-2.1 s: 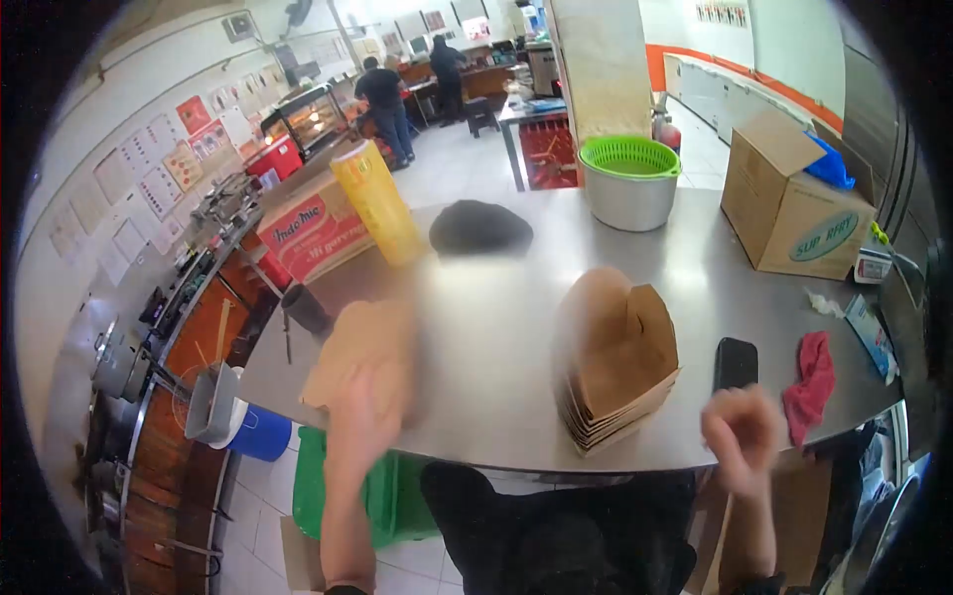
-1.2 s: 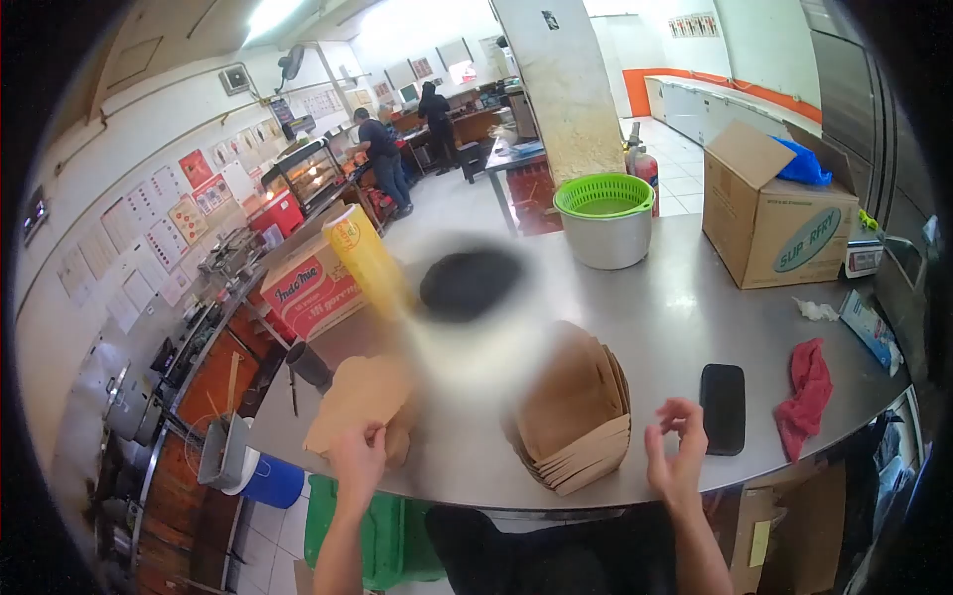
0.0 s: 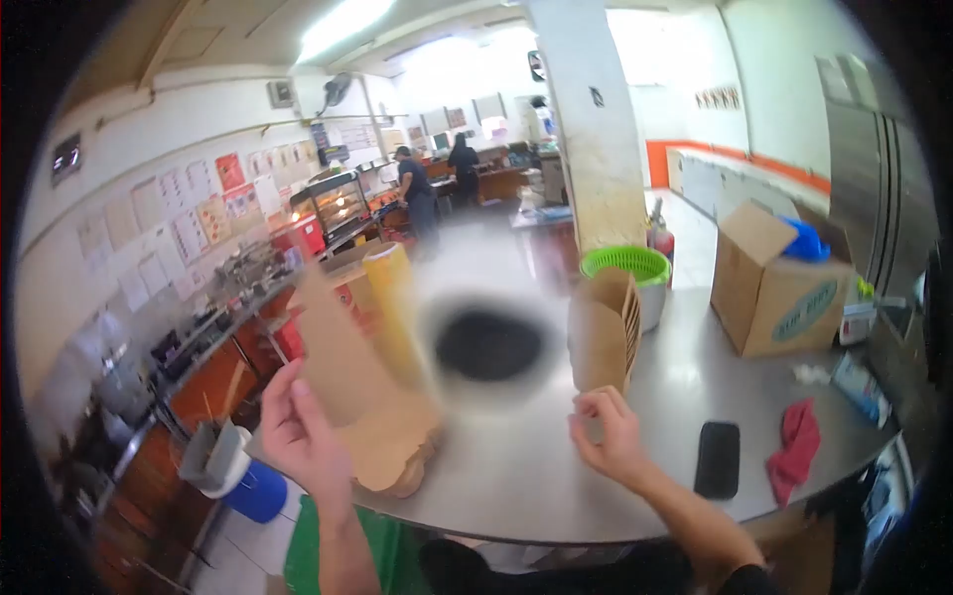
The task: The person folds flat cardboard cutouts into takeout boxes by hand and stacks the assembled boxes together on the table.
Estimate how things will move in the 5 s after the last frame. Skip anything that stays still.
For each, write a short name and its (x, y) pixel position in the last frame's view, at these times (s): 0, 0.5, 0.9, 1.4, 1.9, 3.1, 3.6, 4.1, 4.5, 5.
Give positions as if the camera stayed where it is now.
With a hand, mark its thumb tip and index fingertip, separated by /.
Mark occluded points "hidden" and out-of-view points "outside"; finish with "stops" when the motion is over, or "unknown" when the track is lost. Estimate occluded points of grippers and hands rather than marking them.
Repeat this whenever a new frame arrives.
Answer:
brown cardboard box cutout: (340, 354) (540, 346) (552, 292) (519, 306) (520, 308) (511, 271) (513, 276) (539, 259) (532, 271) (569, 299)
left hand: (291, 383)/(292, 363) (498, 361)/(490, 313) (532, 350)/(533, 293) (525, 328)/(497, 277) (533, 321)/(520, 285) (523, 311)/(506, 272) (526, 311)/(514, 277) (547, 308)/(533, 279) (512, 314)/(501, 275) (587, 352)/(587, 303)
right hand: (577, 424)/(584, 400) (542, 328)/(569, 244) (559, 312)/(570, 250) (565, 313)/(569, 300) (571, 309)/(576, 295) (549, 346)/(560, 324) (548, 333)/(565, 332) (575, 317)/(594, 324) (574, 323)/(596, 308) (589, 282)/(605, 251)

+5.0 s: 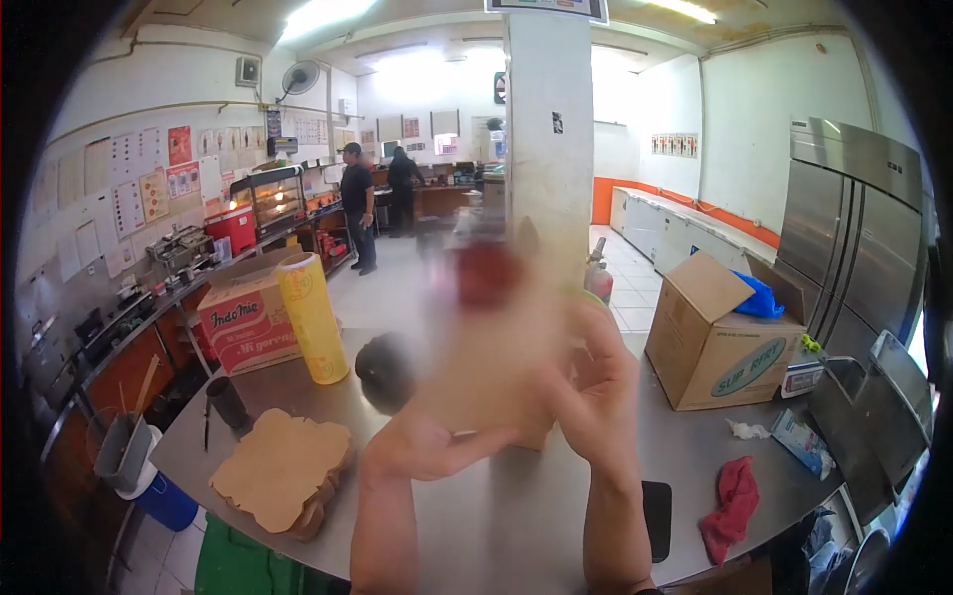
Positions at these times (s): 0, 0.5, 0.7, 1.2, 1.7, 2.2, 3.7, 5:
brown cardboard box cutout: (491, 372) (503, 402) (502, 422) (460, 386) (428, 375) (454, 407) (406, 338) (466, 350)
left hand: (509, 433)/(514, 376) (499, 431)/(505, 382) (478, 429)/(485, 396) (441, 423)/(449, 391) (436, 416)/(437, 386) (445, 412)/(447, 371) (409, 385)/(408, 326) (419, 374)/(414, 361)
right hand: (521, 356)/(547, 316) (534, 386)/(540, 357) (551, 405)/(549, 379) (523, 417)/(519, 394) (501, 395)/(504, 363) (501, 391)/(501, 367) (481, 416)/(445, 397) (499, 383)/(495, 365)

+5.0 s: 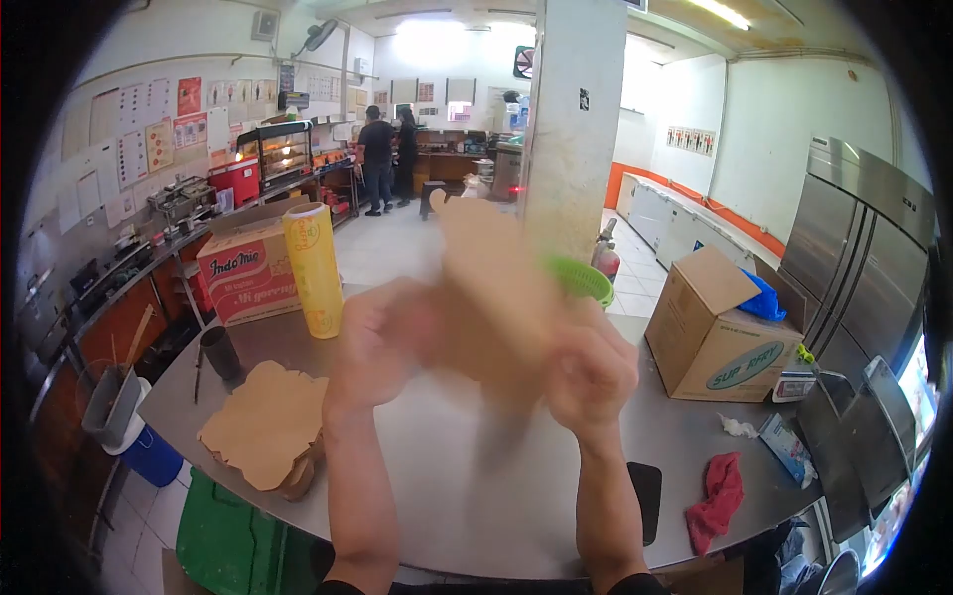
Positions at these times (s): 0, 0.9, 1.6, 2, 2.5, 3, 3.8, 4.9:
brown cardboard box cutout: (494, 305) (467, 277) (478, 330) (511, 379) (475, 385) (486, 417) (447, 307) (570, 319)
left hand: (440, 327)/(436, 313) (479, 326)/(470, 283) (522, 379)/(535, 329) (513, 431)/(532, 364) (469, 391)/(475, 351) (496, 393)/(509, 362) (456, 326)/(445, 294) (494, 369)/(465, 254)
right hand: (525, 341)/(527, 321) (518, 342)/(544, 353) (548, 344)/(571, 305) (565, 362)/(565, 312) (534, 370)/(522, 351) (551, 390)/(535, 382) (472, 427)/(453, 401) (563, 382)/(598, 278)

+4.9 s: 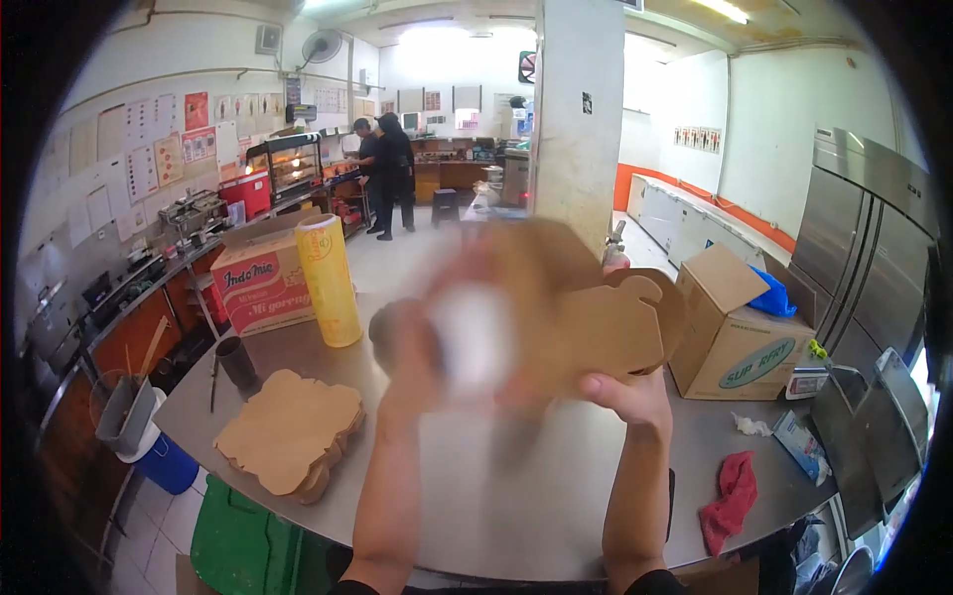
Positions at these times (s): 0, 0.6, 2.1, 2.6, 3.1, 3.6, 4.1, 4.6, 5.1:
stack of nested cardboard takeout boxes: hidden hidden (519, 525) (501, 533) (517, 532) (519, 521) (537, 500) (533, 502) (544, 511)
brown cardboard box cutout: (573, 320) (586, 327) (548, 406) (565, 438) (567, 452) (570, 451) (561, 435) (554, 443) (557, 454)
left hand: (500, 370)/(472, 260) (552, 395)/(540, 294) (499, 534)/(460, 429) (480, 567)/(446, 442) (489, 579)/(470, 458) (509, 586)/(435, 485) (529, 562)/(495, 538) (536, 555)/(513, 536) (533, 553)/(441, 472)
right hand: (568, 381)/(600, 280) (593, 351)/(619, 281) (578, 450)/(583, 373) (562, 531)/(561, 451) (558, 522)/(531, 491) (556, 530)/(527, 508) (554, 517)/(526, 505) (540, 514)/(537, 500) (544, 514)/(528, 501)

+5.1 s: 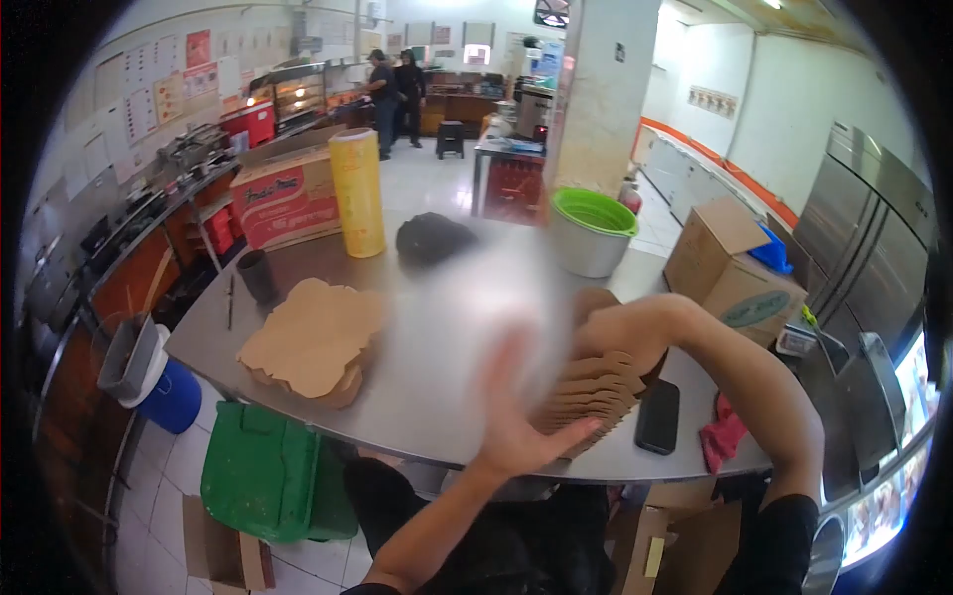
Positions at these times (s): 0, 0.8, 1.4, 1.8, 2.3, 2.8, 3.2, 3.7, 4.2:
stack of nested cardboard takeout boxes: (591, 387) (572, 388) (580, 386) (557, 328) (563, 297) stops
brown cardboard box cutout: (596, 342) (582, 349) (591, 347) (566, 287) (572, 256) stops
left hand: (589, 420)/(520, 333) (562, 386)/(555, 327) (568, 393)/(545, 325) (358, 365)/(335, 339) (351, 377)/(341, 367) (318, 371)/(321, 362) (329, 368)/(326, 358) (335, 391)/(328, 363) (298, 352)/(296, 353)
right hand: (598, 383)/(581, 374) (610, 363)/(609, 310) (620, 415)/(639, 330) (552, 395)/(601, 348) (562, 402)/(574, 388) (557, 407)/(566, 395) (557, 410)/(565, 398) stops

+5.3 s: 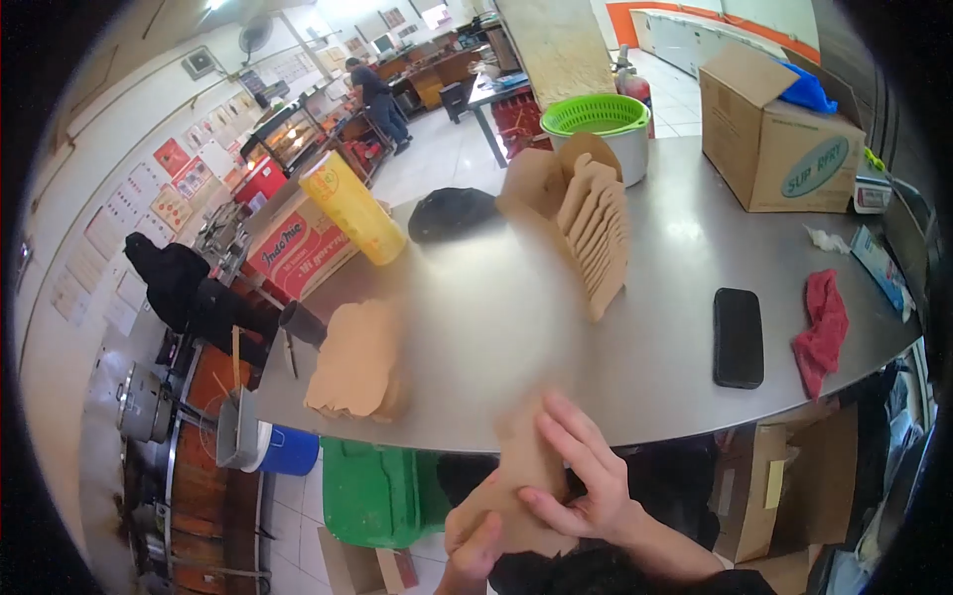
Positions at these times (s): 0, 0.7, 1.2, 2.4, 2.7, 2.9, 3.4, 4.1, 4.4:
brown cardboard box cutout: (518, 483) (493, 494) (495, 474) (516, 449) (502, 448) (520, 483) (500, 474) (494, 512) (493, 541)
left hand: (495, 522)/(498, 468) (488, 550)/(487, 521) (490, 503)/(491, 482) (545, 521)/(530, 487) (549, 512)/(544, 488) (558, 505)/(566, 488) (533, 544)/(539, 521) (506, 574)/(490, 519) (515, 588)/(516, 535)
right hand: (523, 490)/(544, 416) (538, 547)/(526, 524) (525, 545)/(546, 534) (550, 494)/(582, 471) (554, 507)/(591, 486) (551, 501)/(588, 478) (558, 534)/(548, 477) (552, 584)/(526, 586) outside

